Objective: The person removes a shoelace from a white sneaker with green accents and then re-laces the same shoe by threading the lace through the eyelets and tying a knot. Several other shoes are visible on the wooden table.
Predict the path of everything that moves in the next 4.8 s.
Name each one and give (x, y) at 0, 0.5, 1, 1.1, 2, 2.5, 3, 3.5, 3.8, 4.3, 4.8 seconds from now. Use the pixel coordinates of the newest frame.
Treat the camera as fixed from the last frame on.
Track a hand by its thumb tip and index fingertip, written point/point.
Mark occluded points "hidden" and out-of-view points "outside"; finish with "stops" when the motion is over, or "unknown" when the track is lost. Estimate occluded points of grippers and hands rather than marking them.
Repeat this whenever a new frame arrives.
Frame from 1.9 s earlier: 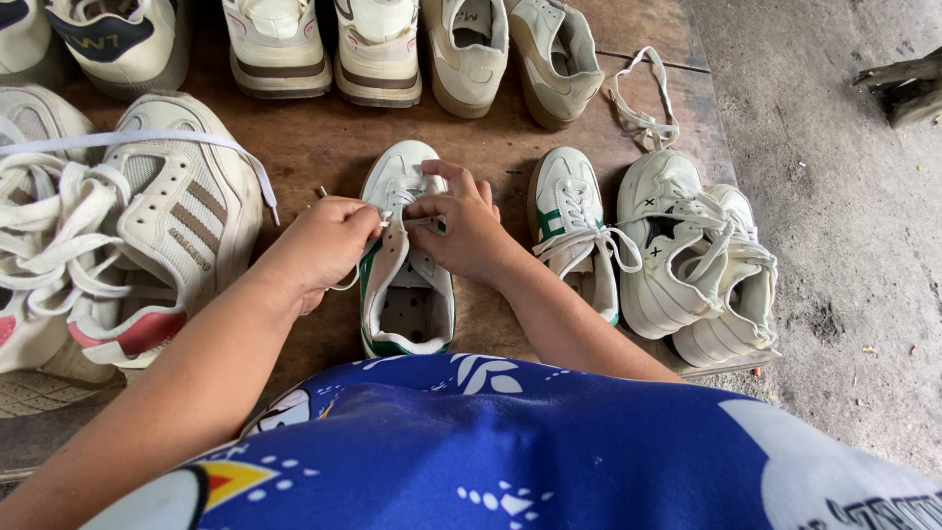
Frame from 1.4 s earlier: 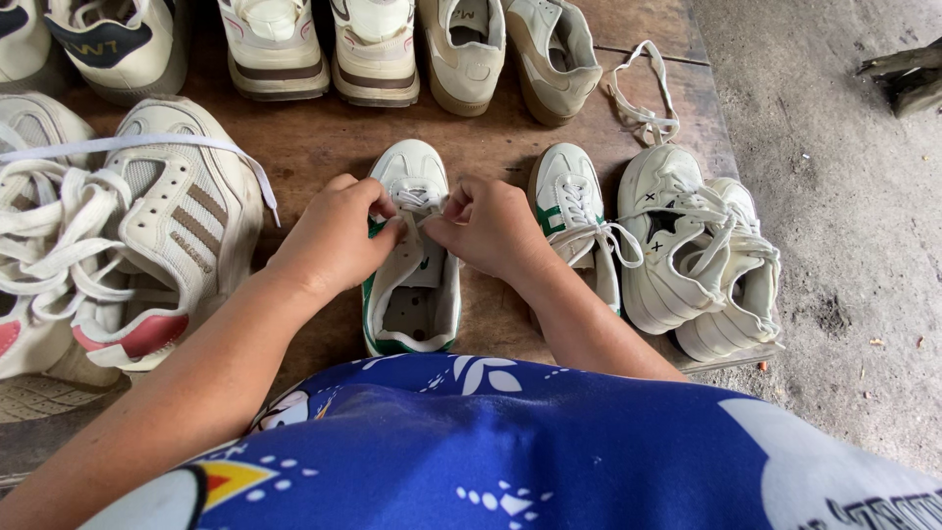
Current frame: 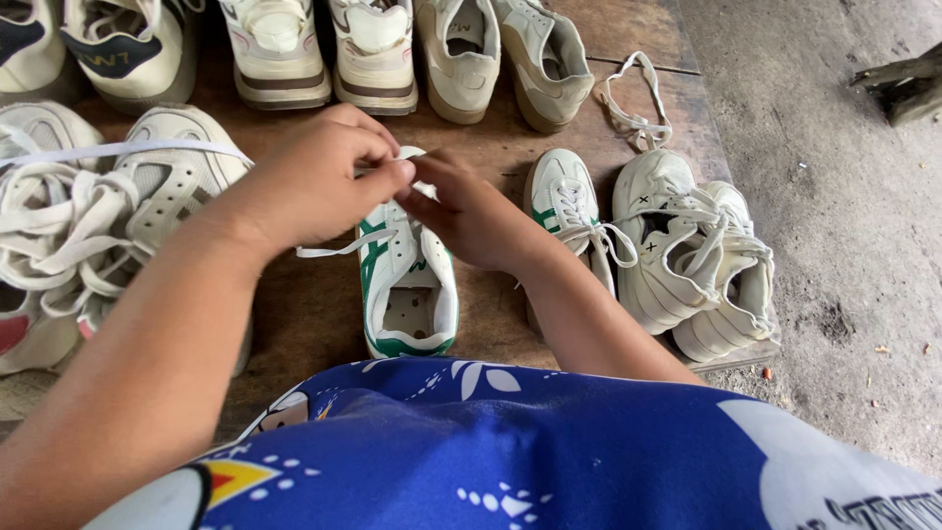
white shoelace: (400, 211) (399, 184) (372, 207) (391, 223) (422, 208) (420, 211) (424, 206) (444, 223) (431, 217) (445, 229) (434, 216)
left hand: (405, 164)/(392, 169) (301, 53)/(311, 71) (372, 29)/(380, 36) (424, 126)/(429, 127) (418, 215)/(409, 195) (428, 227)/(407, 202) (426, 227)/(422, 182) (407, 239)/(375, 218) (404, 257)/(366, 206) (407, 264)/(379, 232) (410, 250)/(418, 203)
right hand: (404, 204)/(399, 192) (408, 179)/(406, 181) (417, 233)/(459, 242) (420, 238)/(454, 249) (418, 249)/(459, 227) (446, 237)/(454, 249) (445, 227)/(443, 227) (715, 210)/(715, 209) (501, 213)/(508, 199) (541, 238)/(556, 237) (451, 245)/(458, 223)

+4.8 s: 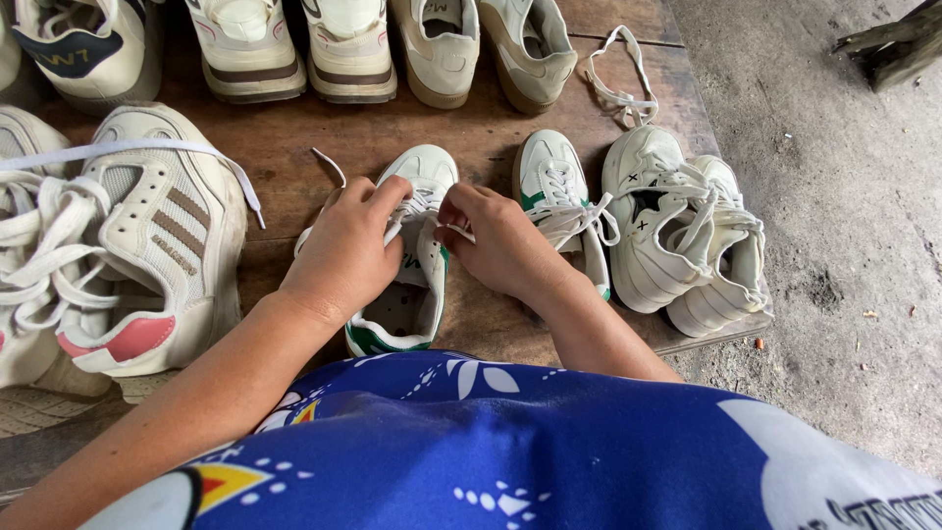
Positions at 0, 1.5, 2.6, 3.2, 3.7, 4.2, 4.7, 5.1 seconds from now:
white shoelace: (419, 208) (401, 201) (395, 201) (397, 208) (373, 218) (400, 209) (394, 209) (387, 212)
left hand: (396, 243)/(402, 195) (379, 217)/(375, 223) (383, 215)/(377, 227) (339, 201)/(336, 202) (164, 93)/(169, 118) (360, 233)/(348, 217) (348, 216)/(339, 232) (317, 238)/(297, 231)
right hand: (438, 237)/(445, 214) (410, 223)/(421, 210) (398, 234)/(400, 218) (423, 251)/(437, 154) (414, 252)/(431, 158) (443, 214)/(445, 194) (408, 247)/(445, 182) (420, 252)/(434, 202)

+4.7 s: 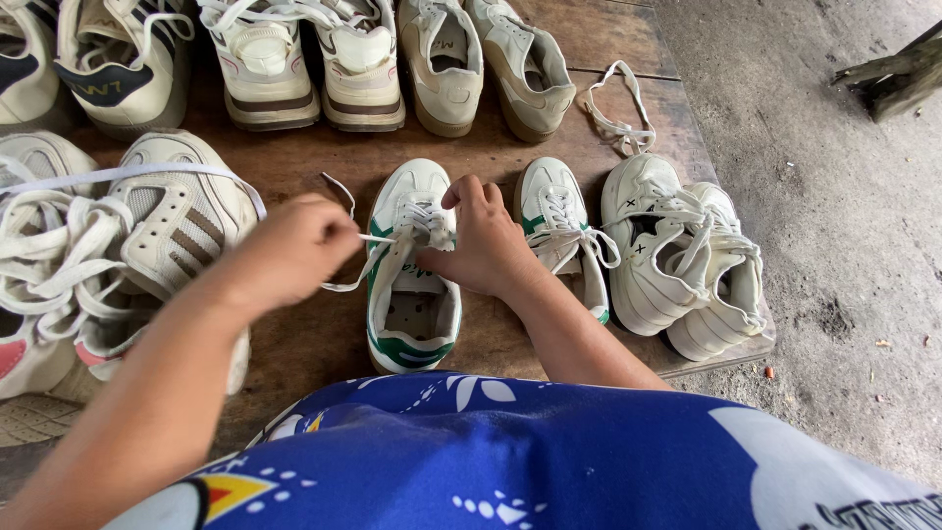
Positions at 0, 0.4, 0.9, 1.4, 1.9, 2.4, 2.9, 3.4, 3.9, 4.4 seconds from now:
left hand: (360, 234)/(351, 249) (331, 255)/(312, 249) (395, 252)/(399, 234) (387, 237)/(383, 259) (402, 253)/(388, 244) (390, 240)/(390, 256) (399, 231)/(392, 224) (406, 243)/(404, 231) (414, 248)/(411, 238) (406, 256)/(413, 241)
right hand: (416, 264)/(451, 203) (427, 269)/(441, 222) (425, 252)/(426, 231) (419, 267)/(424, 234) (436, 262)/(459, 238) (459, 237)/(469, 235) (443, 239)/(447, 240) (438, 252)/(431, 234) (438, 222)/(450, 243) (437, 240)/(453, 253)

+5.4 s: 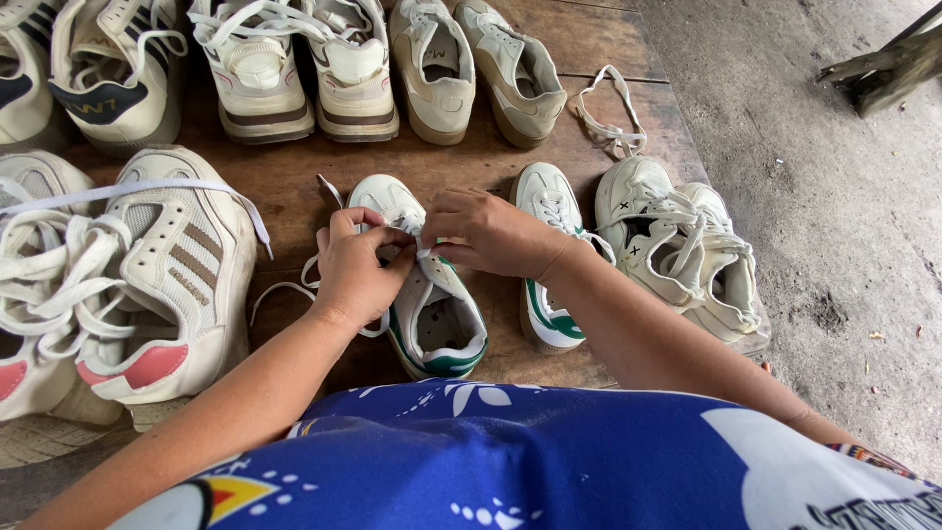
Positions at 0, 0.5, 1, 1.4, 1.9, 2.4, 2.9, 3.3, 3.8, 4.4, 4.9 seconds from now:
white shoelace: (408, 230) (400, 224) (397, 227) (388, 231) (392, 239) (393, 240) (394, 241) (388, 244) (383, 239) (402, 211) (388, 210)
left hand: (414, 258)/(409, 246) (414, 247)/(405, 244) (398, 232)/(397, 255) (393, 242)/(379, 215) (372, 230)/(362, 222) (375, 251)/(365, 252) (386, 261)/(373, 269) (365, 260)/(370, 269) (375, 175)/(376, 199) (421, 114)/(435, 137) (352, 119)/(352, 123)
right hand: (437, 254)/(427, 240) (434, 243)/(448, 241) (416, 239)/(430, 252) (418, 260)/(416, 244) (432, 245)/(436, 237) (420, 274)/(405, 226) (426, 271)/(425, 224) (434, 272)/(439, 229) (439, 257)/(444, 255) (426, 205)/(417, 209) (428, 181)/(417, 221)

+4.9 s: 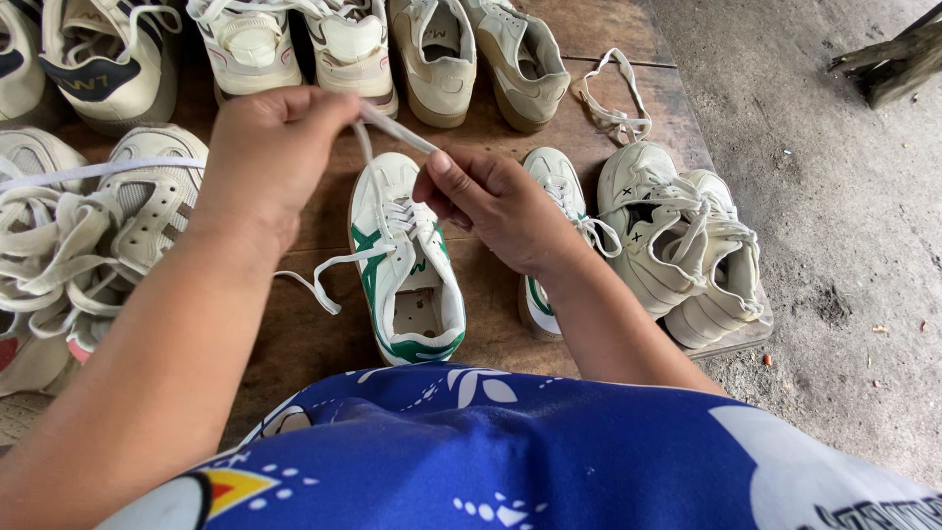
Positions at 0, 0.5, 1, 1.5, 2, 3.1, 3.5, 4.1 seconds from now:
white sneaker with green accents: (405, 261) (405, 261) (412, 259) (410, 259) (409, 260) (410, 254) (392, 260) (374, 250)
white shoelace: (393, 191) (415, 217) (416, 218) (418, 225) (409, 222) (415, 212) (396, 219) (377, 211)
left hand: (357, 96)/(357, 101) (426, 191)/(416, 220) (426, 229)/(419, 229) (422, 248)/(409, 249) (436, 244)/(416, 246) (435, 238)/(427, 234) (416, 250)/(411, 251) (398, 245)/(392, 235)
right hand: (434, 162)/(422, 204) (434, 210)/(439, 215) (433, 247)/(446, 240) (451, 240)/(448, 250) (451, 241)/(450, 252) (444, 239)/(453, 238) (431, 246)/(428, 244) (422, 224)/(428, 229)

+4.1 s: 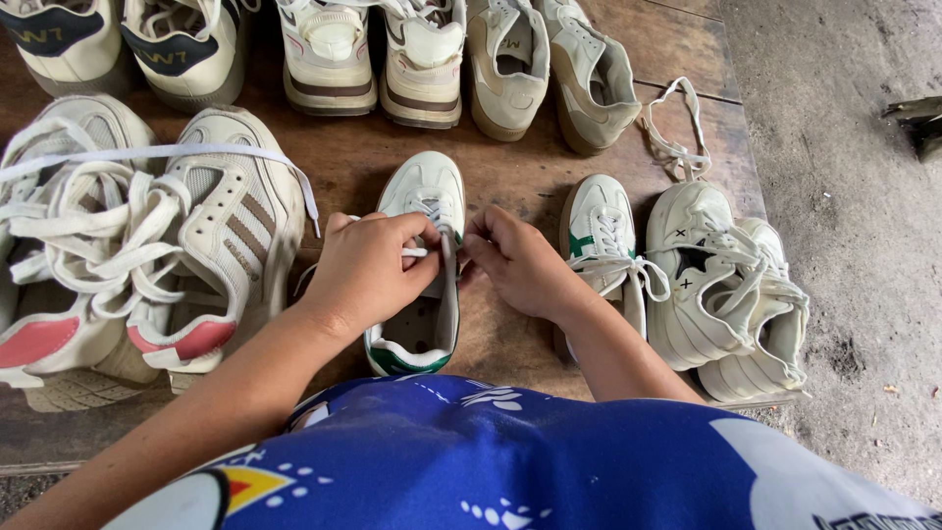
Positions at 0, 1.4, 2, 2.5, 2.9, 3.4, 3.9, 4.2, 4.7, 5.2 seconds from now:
white sneaker with green accents: (417, 265) (408, 279) (401, 287) (423, 278) (462, 277) (482, 279) (477, 280) (474, 282) (458, 278) (458, 280)
white shoelace: (422, 224) (424, 227) (438, 239) (434, 235) (468, 240) (503, 234) (469, 245) (465, 245) (448, 241) (448, 240)
left hand: (440, 262)/(434, 250) (421, 265)/(423, 244) (422, 259)/(418, 247) (401, 253)/(386, 217) (444, 266)/(424, 251) (440, 256)/(423, 259) (436, 276)/(430, 268) (429, 276)/(426, 271) (438, 267)/(429, 269) (427, 260)/(419, 254)
right hand: (467, 242)/(470, 247) (451, 268)/(449, 246) (447, 271)/(447, 273) (469, 245)/(460, 259) (551, 242)/(536, 245) (847, 164)/(811, 217) (472, 276)/(467, 263) (457, 283)/(464, 271) (442, 274)/(446, 273) (451, 293)/(468, 246)

